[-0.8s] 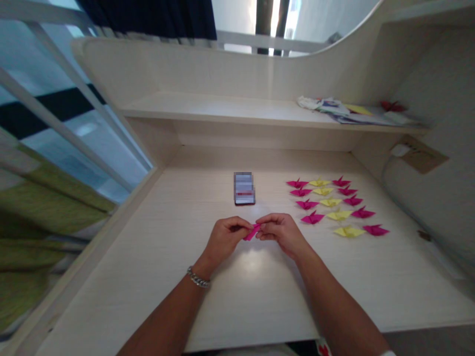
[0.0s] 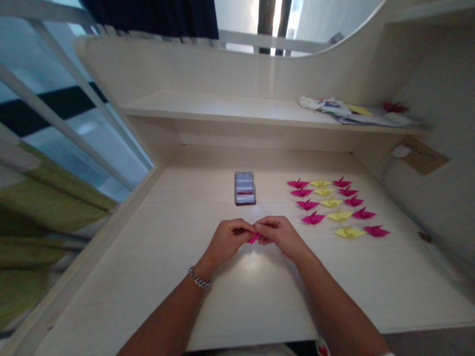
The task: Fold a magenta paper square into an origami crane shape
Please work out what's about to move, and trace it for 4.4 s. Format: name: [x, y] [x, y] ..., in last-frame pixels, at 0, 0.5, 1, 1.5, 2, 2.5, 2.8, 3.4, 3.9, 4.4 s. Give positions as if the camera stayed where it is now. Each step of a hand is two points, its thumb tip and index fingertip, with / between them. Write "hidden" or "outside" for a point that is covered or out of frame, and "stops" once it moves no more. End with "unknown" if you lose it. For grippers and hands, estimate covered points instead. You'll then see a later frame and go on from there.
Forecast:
left hand: [252, 233]/[256, 233] [255, 233]/[255, 232] [251, 225]/[255, 224] [252, 227]/[253, 222] stops

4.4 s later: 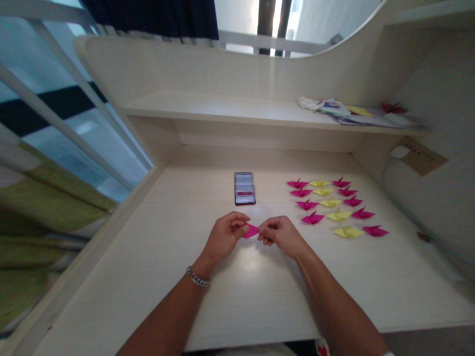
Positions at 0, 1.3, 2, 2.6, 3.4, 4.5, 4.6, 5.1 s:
left hand: [250, 228]/[249, 221] [251, 226]/[248, 220] [253, 228]/[253, 234] [253, 229]/[254, 232] [253, 234]/[256, 236] [252, 230]/[252, 234] [253, 229]/[253, 234] [254, 232]/[257, 236]
right hand: [257, 229]/[258, 237] [255, 226]/[255, 234] [258, 228]/[257, 234] [259, 229]/[257, 234] [261, 237]/[257, 239] [271, 229]/[265, 229] [269, 225]/[264, 226] [258, 228]/[256, 232]

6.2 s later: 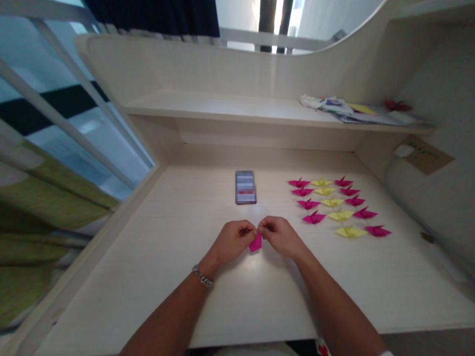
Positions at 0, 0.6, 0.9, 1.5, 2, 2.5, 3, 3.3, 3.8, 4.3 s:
magenta origami paper: [255, 242] [266, 229] [258, 226] [249, 214] [255, 218] [254, 221] [253, 221] [252, 220] [247, 220] [247, 219]
left hand: [255, 233]/[258, 237] [252, 232]/[256, 231] [256, 232]/[262, 223] [250, 216]/[250, 220] [254, 222]/[254, 227] [255, 222]/[254, 224] [250, 215]/[252, 218] [249, 217]/[251, 218] [247, 219]/[248, 217] [246, 222]/[243, 212]
right hand: [262, 230]/[259, 233] [273, 219]/[275, 224] [262, 216]/[262, 218] [257, 219]/[255, 213] [259, 215]/[257, 220] [260, 217]/[259, 217] [263, 219]/[255, 213] [263, 218]/[257, 216] [256, 222]/[250, 219] [252, 223]/[249, 220]

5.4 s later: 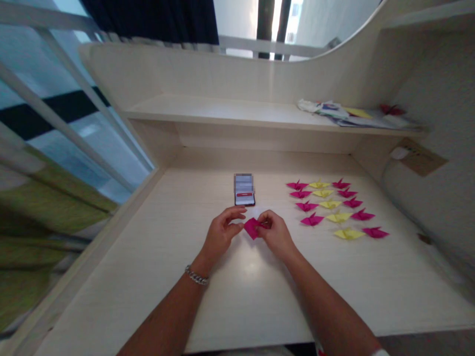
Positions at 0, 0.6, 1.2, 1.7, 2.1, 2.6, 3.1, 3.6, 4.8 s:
magenta origami paper: [252, 228] [254, 231] [253, 234] [251, 242] [250, 231] [249, 230] stops
left hand: [245, 226]/[247, 212] [252, 232]/[256, 224] [253, 231]/[257, 229] [251, 236]/[249, 246] [249, 228]/[253, 230] [246, 228]/[253, 221] [247, 225]/[251, 220] stops
right hand: [256, 228]/[259, 225] [257, 229]/[254, 224] [258, 223]/[254, 220] [260, 221]/[259, 218] [255, 225]/[255, 222] [258, 223]/[255, 222] [253, 224]/[253, 229] [252, 227]/[250, 229] [254, 223]/[249, 221]

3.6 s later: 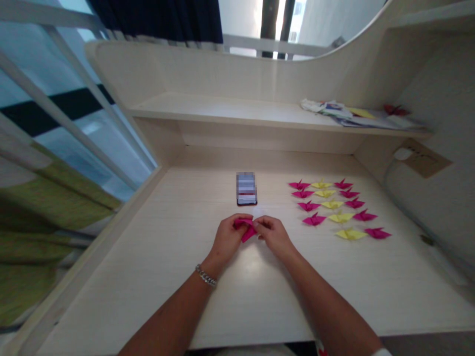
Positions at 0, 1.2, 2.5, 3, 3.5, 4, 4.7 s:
magenta origami paper: [247, 229] [249, 227] [253, 229] [253, 232] [252, 232] [252, 234] [254, 237]
left hand: [250, 225]/[252, 219] [249, 225]/[254, 216] [255, 230]/[258, 217] [253, 230]/[257, 221] [253, 228]/[257, 223] [257, 229]/[258, 236] [258, 233]/[257, 241]

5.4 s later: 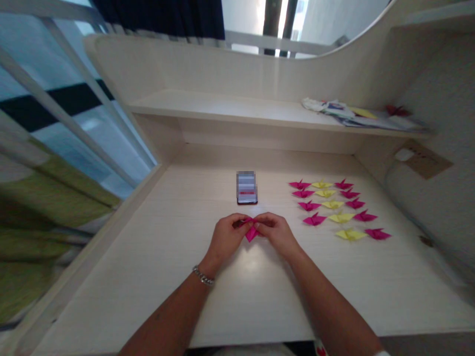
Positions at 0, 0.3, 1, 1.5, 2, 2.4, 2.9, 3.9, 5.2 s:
magenta origami paper: [251, 230] [252, 228] [260, 225] [260, 225] [259, 226] [258, 227] [258, 226] [255, 227] [258, 243]
left hand: [252, 224]/[254, 222] [253, 227]/[253, 218] [256, 229]/[255, 218] [254, 223]/[257, 217] [256, 225]/[257, 221] [255, 224]/[256, 222] [255, 224]/[255, 221] [258, 224]/[256, 223] [260, 236]/[259, 239]
right hand: [255, 226]/[254, 222] [257, 226]/[252, 219] [261, 218]/[259, 221] [260, 220]/[257, 221] [259, 222]/[256, 222] [257, 225]/[256, 224] [260, 221]/[253, 220] [257, 221]/[256, 225] [258, 226]/[260, 218]

